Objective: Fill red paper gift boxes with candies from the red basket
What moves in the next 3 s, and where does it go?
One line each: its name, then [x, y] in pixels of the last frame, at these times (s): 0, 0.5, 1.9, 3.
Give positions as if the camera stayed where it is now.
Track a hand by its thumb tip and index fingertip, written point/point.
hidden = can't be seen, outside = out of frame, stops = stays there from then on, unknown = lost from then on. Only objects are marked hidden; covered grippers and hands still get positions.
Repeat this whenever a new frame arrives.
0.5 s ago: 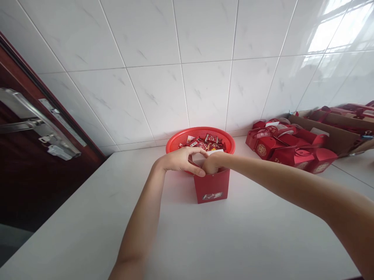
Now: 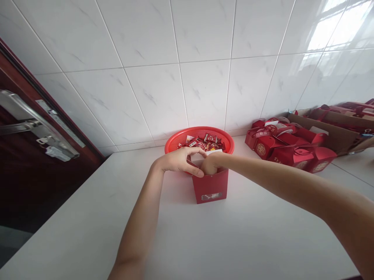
red paper gift box with window: [210, 184] [212, 183] [214, 177] [215, 179]
left hand: [204, 177]/[208, 160] [205, 175]/[209, 159] [204, 165]/[209, 161] [201, 169]/[208, 162]

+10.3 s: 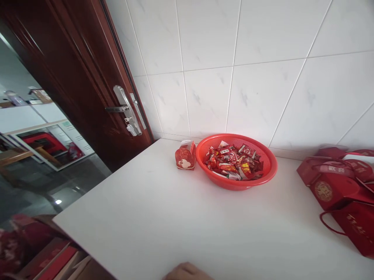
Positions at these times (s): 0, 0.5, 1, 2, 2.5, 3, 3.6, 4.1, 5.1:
gift box with cartoon couple: hidden [145, 177] [211, 193] [212, 192] [211, 196] [210, 195] [211, 195] [210, 199] [210, 199]
red candy packet with bride and groom: hidden hidden hidden hidden hidden hidden [225, 150] [227, 142] [237, 146]

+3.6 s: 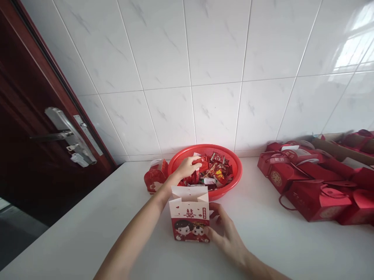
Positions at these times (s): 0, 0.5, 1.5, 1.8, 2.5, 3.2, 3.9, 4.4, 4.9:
red candy packet with bride and groom: [199, 163] [199, 156] [208, 158] [208, 161] [220, 163] [221, 164] [221, 163] [218, 160] [222, 159]
left hand: [200, 164]/[204, 161] [197, 156]/[192, 161] [203, 162]/[206, 154] [203, 161]/[203, 154] [194, 177]/[196, 175] [199, 177]/[201, 174] [202, 167]/[201, 162] [205, 167]/[205, 162] [196, 159]/[201, 156]
right hand: [205, 227]/[205, 211] [216, 176]/[215, 174] [206, 156]/[205, 157] [209, 155]/[207, 155] [224, 152]/[224, 155] [223, 153]/[225, 157] [223, 155]/[224, 156] [208, 162]/[215, 158] [212, 159]/[218, 156]

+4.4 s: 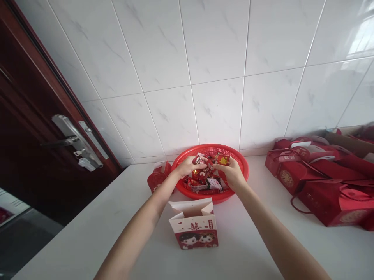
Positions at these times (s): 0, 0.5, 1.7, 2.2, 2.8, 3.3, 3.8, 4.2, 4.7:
red candy packet with bride and groom: [222, 160] [226, 160] [218, 163] [225, 160] [225, 160] [227, 160] [226, 160] [224, 158] [214, 162]
dark red candy packet with white label: [199, 160] [197, 160] [209, 162] [216, 157] [217, 157] [219, 157] [219, 157] [215, 156] [203, 159]
small red wrapped candy: hidden hidden hidden hidden hidden [196, 168] [193, 161] [190, 161] [189, 157]
left hand: [209, 168]/[209, 162] [199, 160]/[204, 156] [208, 161]/[208, 160] unknown
right hand: [211, 163]/[218, 158] [216, 160]/[222, 156] [207, 168]/[212, 160] [212, 161]/[217, 157] [213, 161]/[218, 157] [214, 160]/[219, 156] [214, 161]/[219, 157] [212, 160]/[217, 155] [200, 165]/[205, 159]

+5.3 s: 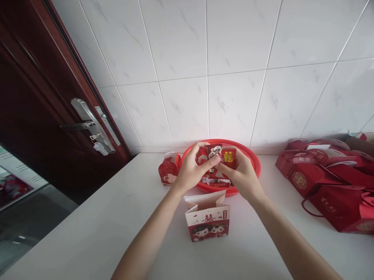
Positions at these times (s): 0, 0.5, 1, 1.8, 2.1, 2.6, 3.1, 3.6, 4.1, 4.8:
gift box with cartoon couple: [207, 219] [207, 219] [207, 219] [207, 219] [207, 219] [207, 219] [207, 219] [207, 219] [205, 216] [203, 211]
red candy packet with bride and groom: [228, 158] [223, 156] [225, 159] [228, 162] [229, 164] [233, 165] [222, 170] [213, 172] [220, 167] [234, 157]
dark red candy packet with white label: [214, 153] [203, 151] [199, 155] [188, 160] [190, 202] [193, 190] [194, 195] [196, 189] [207, 182] [211, 187]
small red wrapped candy: [202, 156] [191, 156] [185, 158] [174, 174] [168, 212] [177, 201] [176, 206] [179, 202] [190, 180] [189, 200]
left hand: [220, 156]/[214, 148] [209, 154]/[206, 148] [206, 156]/[204, 152] [195, 168]/[197, 158] [191, 212]/[201, 203] [197, 198]/[202, 191] [198, 205]/[201, 198] [200, 196]/[200, 192] [209, 185]/[212, 177] [207, 190]/[212, 189]
right hand: [214, 160]/[218, 154] [221, 161]/[218, 153] [228, 158]/[225, 151] [226, 161]/[223, 154] [227, 166]/[227, 164] [228, 168]/[231, 163] [218, 172]/[219, 169] [211, 175]/[209, 172] [214, 169]/[214, 169] [230, 159]/[228, 159]

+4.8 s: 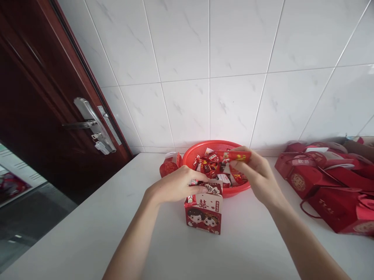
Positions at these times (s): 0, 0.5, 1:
red candy packet with bride and groom: [236, 158] [249, 203] [244, 208]
right hand: [232, 160]/[229, 160] [222, 170]/[224, 184] [219, 184]/[219, 192]

